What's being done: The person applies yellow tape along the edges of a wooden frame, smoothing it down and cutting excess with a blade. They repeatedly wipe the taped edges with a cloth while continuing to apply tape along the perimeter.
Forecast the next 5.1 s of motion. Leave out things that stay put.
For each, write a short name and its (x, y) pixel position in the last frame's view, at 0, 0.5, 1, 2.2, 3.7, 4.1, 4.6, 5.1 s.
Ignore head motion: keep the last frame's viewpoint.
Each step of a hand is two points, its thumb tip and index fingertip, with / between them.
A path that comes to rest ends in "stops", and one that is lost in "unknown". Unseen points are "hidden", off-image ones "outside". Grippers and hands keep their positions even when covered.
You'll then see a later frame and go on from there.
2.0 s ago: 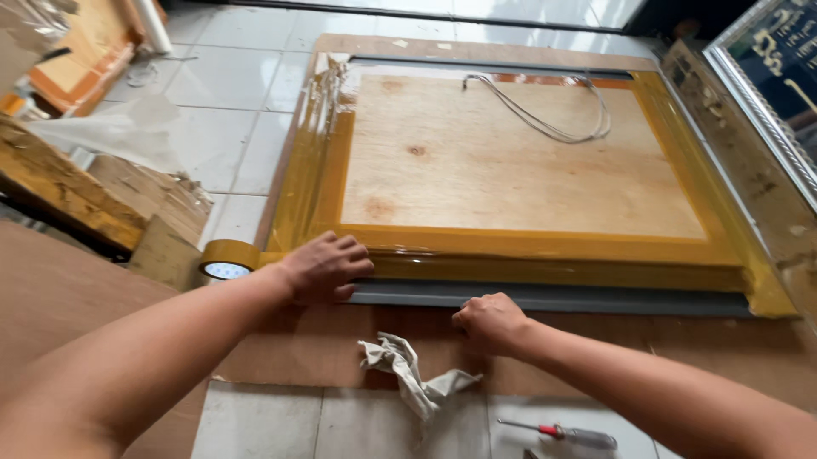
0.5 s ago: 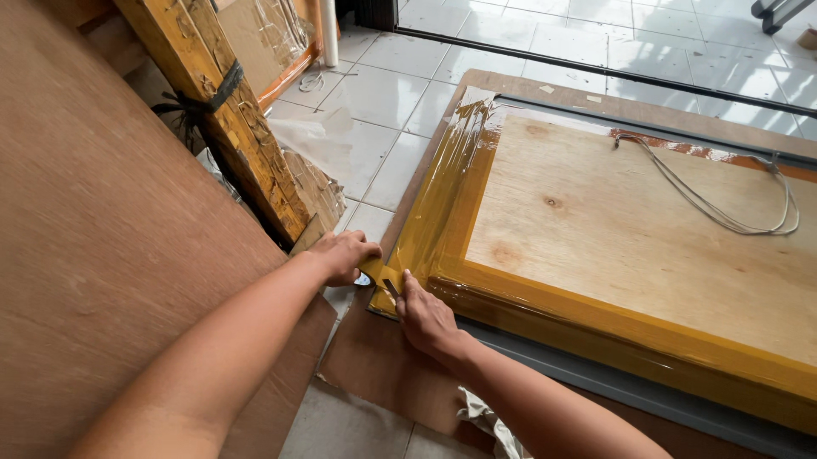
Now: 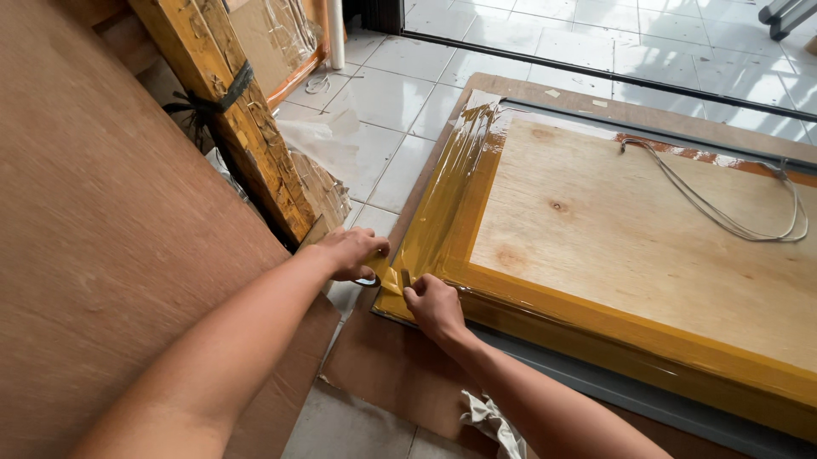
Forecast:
yellow tape roll: (371, 269) (373, 265) (377, 253) (406, 289) (424, 266) (388, 257) (433, 249) (610, 315)
small metal blade: (406, 278) (393, 275) hidden (399, 363) (399, 363) (399, 363) (399, 363) hidden
white cloth rag: (493, 425) (493, 425) (493, 425) (520, 374) (623, 419) (532, 396) (572, 401) (660, 457)
left hand: (372, 279)/(382, 256) (378, 279)/(389, 258) (375, 270)/(384, 253) (402, 300)/(422, 272) (419, 292)/(439, 294) (381, 295)/(410, 275) (434, 287)/(453, 273) (587, 355)/(603, 351)
right hand: (406, 291)/(412, 294) (395, 286)/(396, 289) (384, 288)/(383, 293) (548, 369)/(533, 336) (647, 393)/(613, 369) (517, 361)/(492, 332) (599, 381)/(551, 354) (667, 428)/(630, 386)

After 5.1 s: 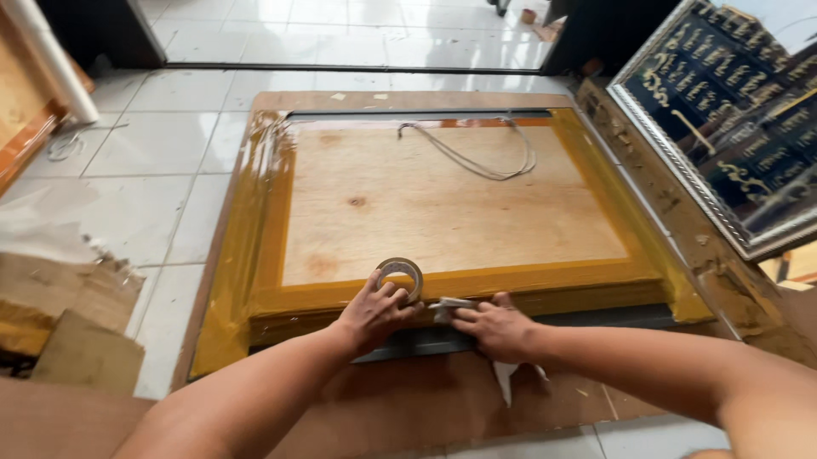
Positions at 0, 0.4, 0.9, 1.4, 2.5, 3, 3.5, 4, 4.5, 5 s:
yellow tape roll: (398, 279) (456, 261) (473, 252) (494, 249) stops
white cloth rag: (506, 366) (555, 352) (559, 364) (641, 353) (603, 376) (615, 366) (617, 357) (613, 350) (657, 356) (530, 340)
left hand: (406, 318)/(416, 308) (472, 306)/(474, 289) (504, 299)/(495, 275) (516, 293)/(519, 274) (518, 295)/(521, 276) (516, 295)/(522, 275) (515, 296)/(520, 275) (518, 291)/(525, 274) (516, 294)/(523, 275) (510, 296)/(519, 265)
right hand: (482, 345)/(452, 326) (567, 332)/(537, 316) (518, 329)/(500, 309) (649, 311)/(642, 303) (594, 322)/(580, 305) (611, 308)/(613, 306) (612, 303)/(621, 294) (627, 286)/(627, 293) (666, 312)/(666, 292) (529, 353)/(534, 335)

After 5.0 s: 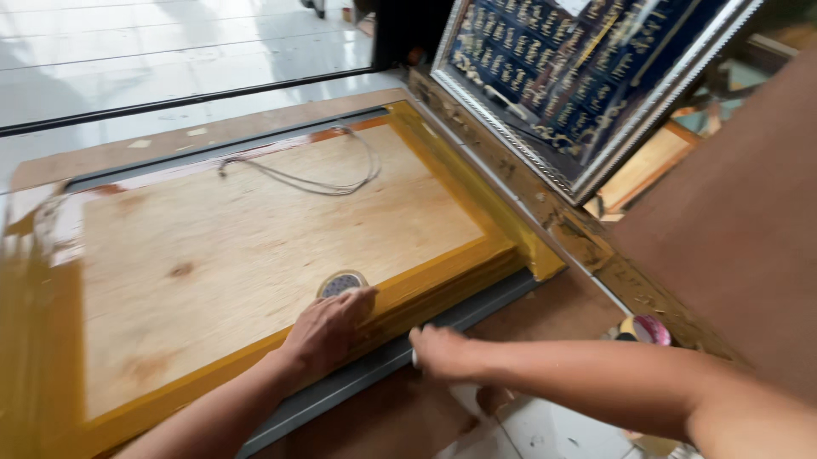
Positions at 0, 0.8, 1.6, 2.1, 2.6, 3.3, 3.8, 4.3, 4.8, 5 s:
yellow tape roll: (342, 288) (142, 413) (135, 424) (152, 417) (157, 425) (173, 400) (272, 349) (382, 344) (420, 334) (422, 330)
white cloth rag: (419, 357) (421, 415) stops
left hand: (376, 329)/(375, 293) (147, 440)/(154, 384) (164, 436)/(152, 385) (177, 433)/(163, 380) (182, 438)/(178, 389) (181, 424)/(186, 385) (301, 393)/(270, 328) (382, 360)/(375, 311) (429, 347)/(423, 319) (432, 343)/(427, 315)
right hand: (420, 372)/(421, 350) (140, 455)/(123, 371) (172, 434)/(175, 390) (183, 428)/(191, 384) (181, 401)/(174, 377) (214, 367)/(214, 358) (289, 335)/(291, 333) (552, 250)/(555, 249) (560, 255)/(561, 263) (559, 257)/(562, 265)

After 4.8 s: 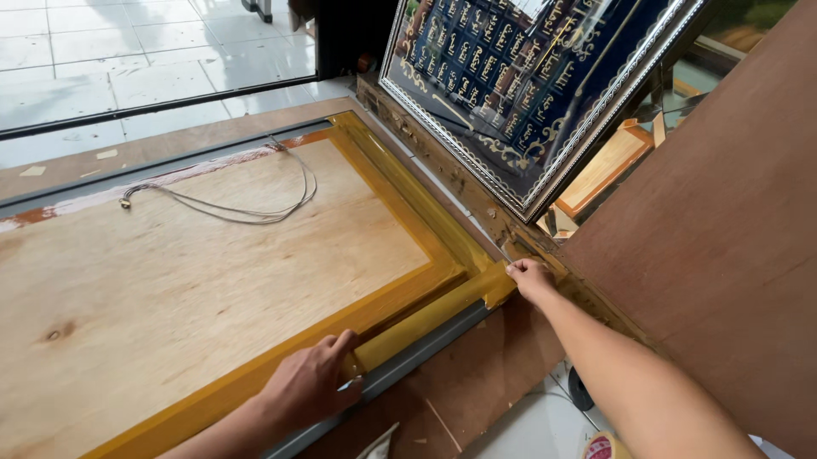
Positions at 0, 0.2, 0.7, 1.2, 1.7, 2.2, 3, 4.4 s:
yellow tape roll: (349, 371) (353, 364) (357, 362) (358, 363) (347, 366) (254, 404) (243, 419) (235, 426)
white cloth rag: (379, 446) (379, 446) (379, 446) (379, 446) (379, 446) (379, 446) (476, 362) (416, 317)
left hand: (359, 384)/(352, 354) (364, 378)/(359, 347) (368, 375)/(354, 353) (367, 374)/(356, 350) (330, 380)/(352, 345) (240, 436)/(257, 377) (273, 423)/(279, 398) (334, 396)/(341, 359)
right hand: (507, 267)/(509, 275) (507, 268)/(510, 277) (504, 269)/(506, 275) (504, 271)/(517, 265) (508, 272)/(509, 271) (366, 418)/(361, 404) (415, 328)/(422, 329) (411, 330)/(427, 313)

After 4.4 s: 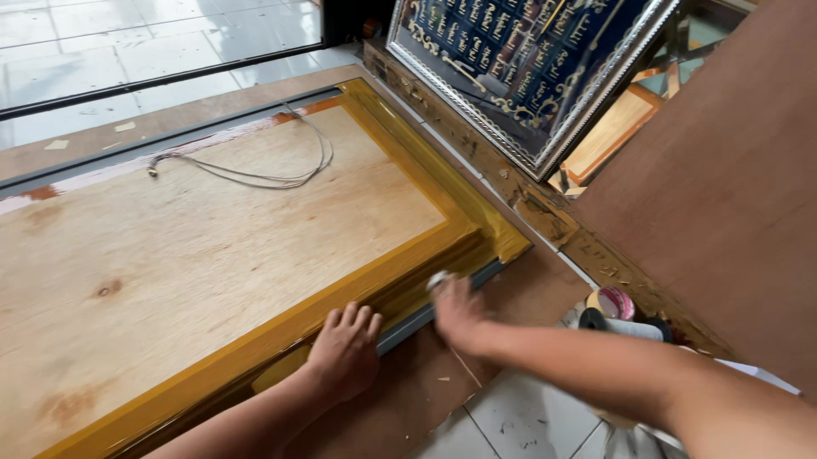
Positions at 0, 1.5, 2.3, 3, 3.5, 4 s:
yellow tape roll: (281, 374) (281, 374) (281, 374) (304, 372) (276, 370) (222, 416)
white cloth rag: (439, 282) (522, 242) (523, 252) (487, 265) (469, 268) (456, 268)
left hand: (376, 350)/(379, 317) (422, 338)/(432, 306) (425, 343)/(434, 306) (304, 389)/(320, 339) (263, 397)/(256, 328) (196, 443)/(218, 398)
right hand: (439, 292)/(453, 276) (532, 255)/(527, 237) (546, 258)/(528, 248) (455, 283)/(449, 273) (438, 293)/(428, 281) (414, 297)/(417, 278)

